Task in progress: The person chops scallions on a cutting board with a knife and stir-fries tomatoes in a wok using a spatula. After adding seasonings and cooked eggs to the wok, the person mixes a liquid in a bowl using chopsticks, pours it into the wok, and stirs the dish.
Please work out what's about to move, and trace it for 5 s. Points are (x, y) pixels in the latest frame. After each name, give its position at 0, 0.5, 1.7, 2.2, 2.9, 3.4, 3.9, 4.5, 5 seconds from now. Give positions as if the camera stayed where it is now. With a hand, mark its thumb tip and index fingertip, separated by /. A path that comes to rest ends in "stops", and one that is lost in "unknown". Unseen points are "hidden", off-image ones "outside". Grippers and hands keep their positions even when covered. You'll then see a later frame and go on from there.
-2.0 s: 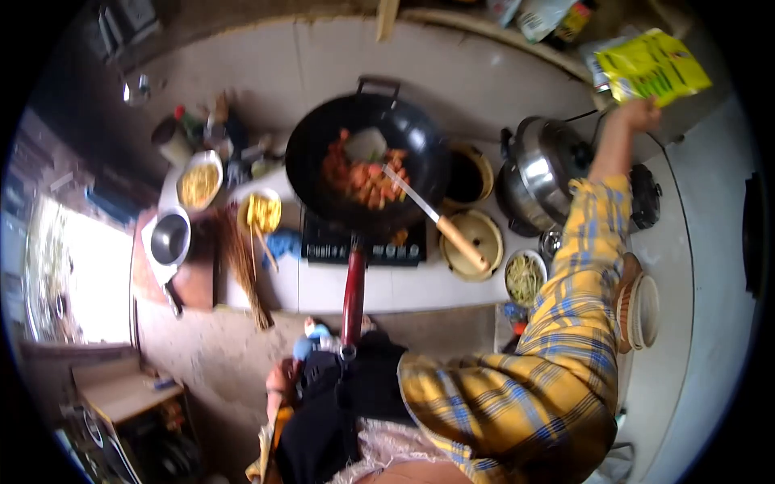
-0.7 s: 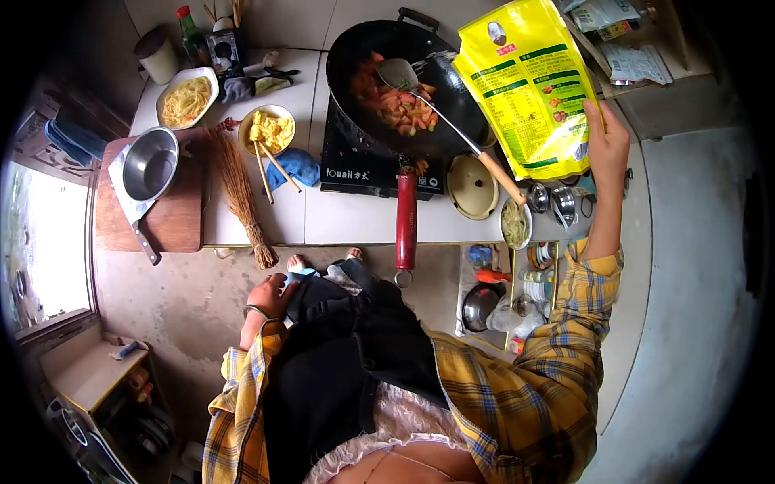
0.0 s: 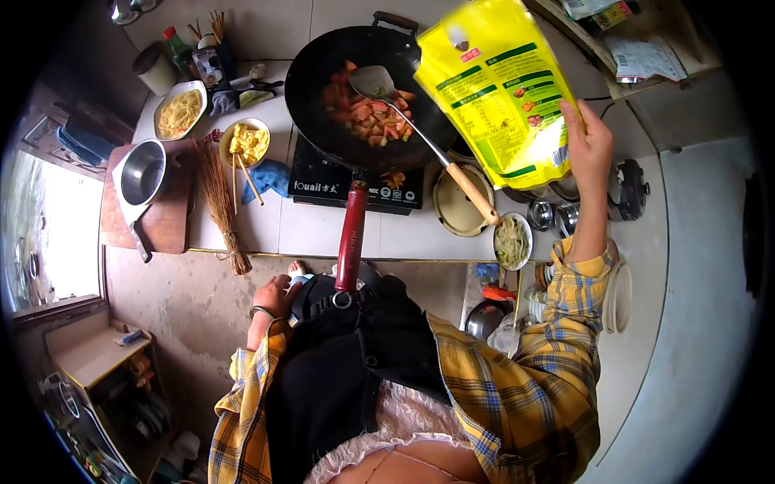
yellow seasoning bag: (499, 92) (505, 94) (670, 118) (641, 77) (646, 57) stops
silver-white seasoning packet: (647, 59) (647, 59) (647, 59) (647, 59) (647, 59) (666, 82) (581, 101) (446, 60) (460, 64)
left hand: (299, 285)/(287, 283) (308, 286)/(295, 284) (306, 293)/(299, 286) (303, 289)/(296, 294) (318, 285)/(308, 288) (295, 296)/(304, 294) (312, 281)/(303, 283) (292, 284)/(285, 285) (294, 287)/(287, 289)
right hand: (563, 102)/(564, 109) (567, 105)/(568, 114) (672, 153)/(661, 144) (641, 69)/(656, 82) (641, 110)/(647, 113) (649, 82)/(647, 82) (622, 135)/(618, 128) (532, 64)/(533, 67) (528, 58)/(528, 61)

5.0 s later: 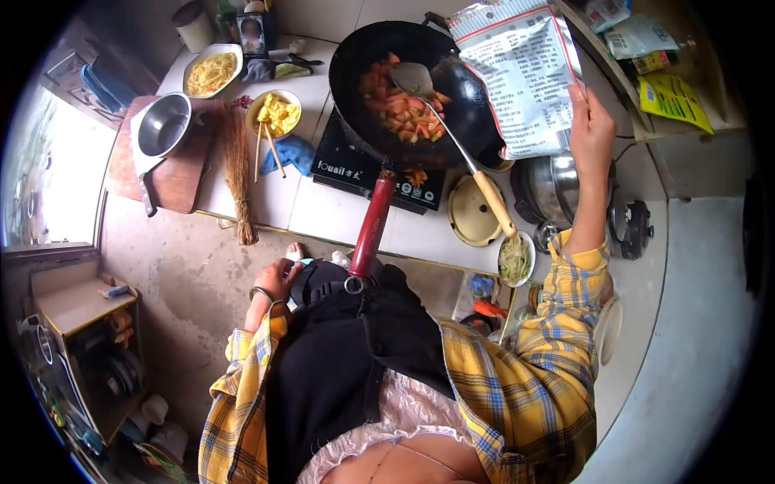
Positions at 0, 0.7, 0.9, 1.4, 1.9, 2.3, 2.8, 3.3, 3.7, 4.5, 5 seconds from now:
silver-white seasoning packet: (521, 80) (540, 98) (572, 111) (691, 166) (666, 127) (666, 127) hidden hidden hidden hidden hidden
metal spatula with wooden handle: (452, 137) (452, 137) (452, 137) (452, 137) (452, 137) (457, 135) (483, 110) (458, 95) (489, 102) (472, 89) (478, 139)
white enamel bowl: (275, 115) (275, 115) (275, 115) (275, 115) (275, 115) (275, 115) (278, 113) (249, 121) (222, 135) (247, 118) (316, 93)
pair of wooden chopsticks: (265, 150) (265, 150) (265, 150) (265, 150) (265, 150) (265, 150) (275, 150) (250, 167) (226, 191) (256, 184) (307, 160)
scrambled eggs: (279, 114) (279, 114) (279, 114) (279, 114) (279, 114) (279, 114) (282, 114) (253, 121) (227, 134) (254, 116) (320, 91)
left hand: (300, 266)/(290, 267) (308, 272)/(299, 273) (314, 270)/(306, 272) (334, 272)/(324, 272) (271, 245)/(270, 240) (239, 120)/(243, 127) (257, 120)/(261, 124) (220, 135)/(230, 138) (193, 156)/(208, 153) (206, 135)/(224, 128) (261, 91)/(284, 94)
right hand: (574, 87)/(571, 90) (583, 111)/(580, 107) (601, 131)/(591, 135) (689, 193)/(684, 190) (642, 123)/(642, 113) (496, 197)/(493, 163) (549, 122)/(557, 117) (516, 122)/(513, 116) (544, 128)/(540, 113) (523, 120)/(521, 117) (538, 186)/(539, 172)

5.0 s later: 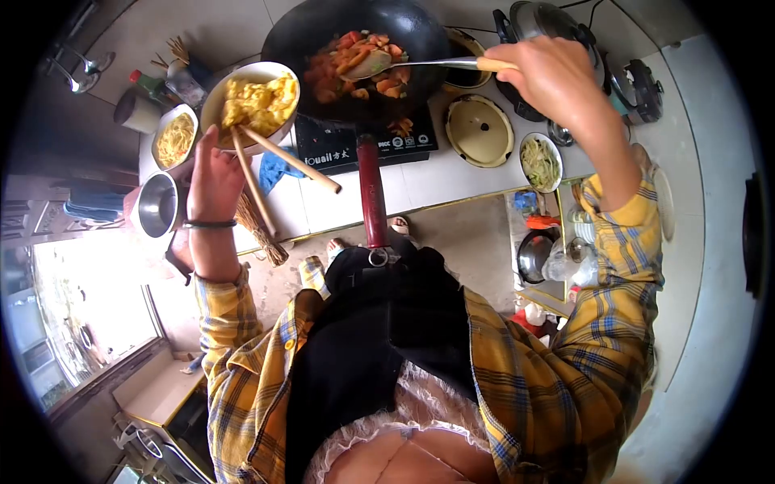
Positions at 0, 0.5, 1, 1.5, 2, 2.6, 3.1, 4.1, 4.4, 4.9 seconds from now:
metal spatula with wooden handle: (434, 63) (441, 91) stops
white enamel bowl: (251, 108) (321, 41) (331, 22) (324, 26) (329, 27) (310, 14) (288, 75) (426, 262) (495, 214) (521, 213)
pair of wooden chopsticks: (269, 169) (383, 82) (440, 34) (451, 30) (429, 50) (459, 64) (281, 116) (432, 316) (491, 262) (510, 253)
small steel bowl: (559, 133) (559, 133) (559, 133) (559, 133) (559, 133) (559, 133) (559, 133) (563, 128) (575, 137) (565, 188)
scrambled eggs: (258, 103) (313, 42) (311, 31) (305, 36) (328, 39) (355, 63) stops
left hand: (206, 134)/(230, 124) (284, 39)/(288, 52) (311, 20)/(293, 14) (288, 25)/(286, 24) (313, 27)/outside (298, 14)/outside (253, 118)/(279, 108) (406, 291)/(413, 285) (475, 233)/(472, 228) (514, 227)/(510, 224)
right hand: (509, 77)/(502, 64) (352, 127)/(359, 50) (429, 20)/(408, 28) (439, 16)/(422, 24) (393, 40)/(393, 41) (425, 50)/(428, 54) (281, 188)/(285, 160) (565, 137)/(560, 144) (580, 146)/(577, 153) (577, 189)/(575, 192)

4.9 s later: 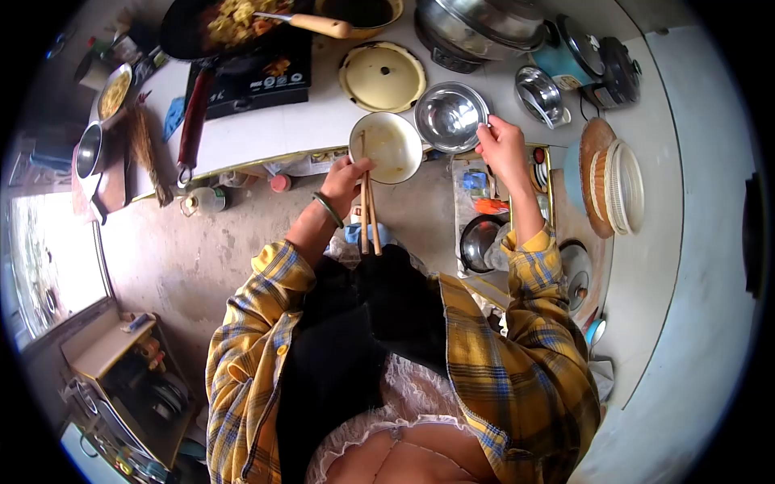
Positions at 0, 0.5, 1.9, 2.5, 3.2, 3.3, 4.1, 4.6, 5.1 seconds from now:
white enamel bowl: (385, 148) (337, 164) (196, 240) (176, 270) (176, 281) (173, 281) (163, 295) (166, 302) (167, 306)
pair of wooden chopsticks: (368, 197) (331, 221) (223, 282) (175, 270) (159, 249) (160, 241) (139, 270) (124, 273) (109, 303)
small steel bowl: (452, 117) (364, 125) (310, 124) stops
left hand: (373, 164)/(374, 163) (325, 181)/(333, 182) (195, 258)/(207, 255) (168, 284)/(181, 277) (166, 290)/(179, 290) (163, 293)/(174, 288) (157, 310)/(167, 304) (151, 315)/(165, 307) (147, 319)/(161, 306)
right hand: (478, 125)/(477, 131) (404, 124)/(407, 105) (263, 216)/(246, 189) (167, 264)/(173, 265) (146, 240)/(156, 244) (148, 229)/(158, 234) (127, 263)/(137, 264) (112, 272)/(123, 271) (91, 291)/(101, 290)

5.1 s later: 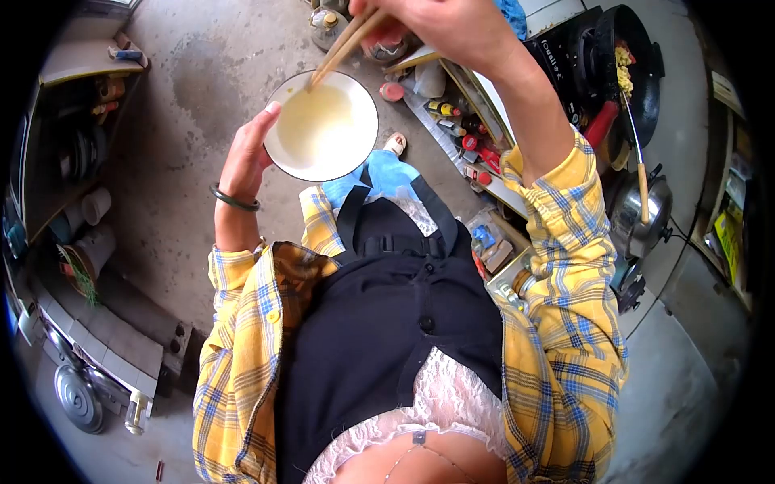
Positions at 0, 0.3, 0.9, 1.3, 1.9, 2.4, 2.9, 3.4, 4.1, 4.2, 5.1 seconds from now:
white enamel bowl: (321, 125) (319, 129) (323, 114) (324, 109) (325, 116) (333, 115) (347, 112) (276, 106) (30, 185) (26, 185) hidden
pair of wooden chopsticks: (346, 41) (314, 63) (447, 67) (458, 116) (420, 163) (407, 158) (434, 151) (314, 191) (46, 206) (39, 201) hidden
left hand: (269, 105)/(293, 106) (269, 109)/(293, 110) (278, 116)/(292, 108) (294, 123)/(299, 108) (288, 130)/(300, 119) (287, 130)/(314, 120) (312, 124)/(332, 120) (267, 135)/(284, 119) (33, 193)/(37, 184) (28, 191)/(32, 186) unknown
right hand: outside/(366, 7) outside/(337, 14) (429, 45)/(422, 58) (448, 90)/(436, 95) (421, 145)/(414, 147) (394, 147)/(391, 147) (418, 144)/(421, 141) (302, 201)/(295, 178) (31, 216)/(20, 222) unknown

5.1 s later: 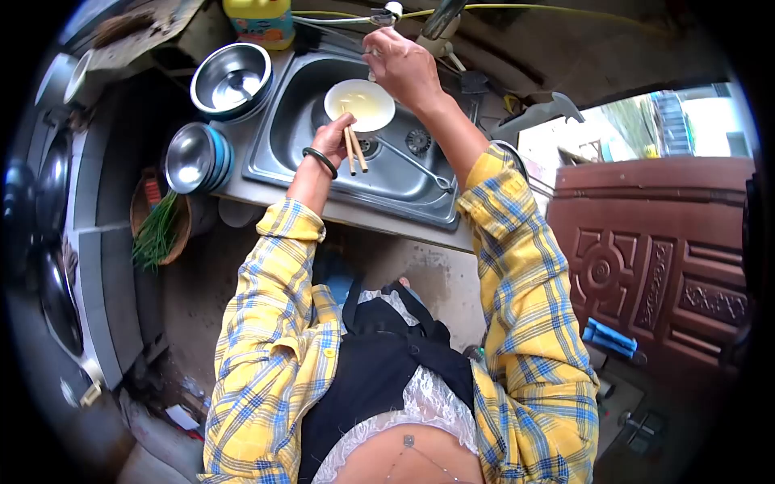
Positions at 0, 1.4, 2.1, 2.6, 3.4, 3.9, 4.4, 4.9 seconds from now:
white enamel bowl: (360, 105) (491, 314) (527, 455) (538, 465) stops
pair of wooden chopsticks: (352, 143) (446, 342) (519, 455) (531, 466) stops
left hand: (354, 115)/(356, 121) (476, 325)/(474, 320) (523, 456)/(521, 455) (536, 466)/(535, 463) stops
right hand: (367, 56)/(369, 43) (496, 407)/(510, 401) outside outside outside outside outside outside

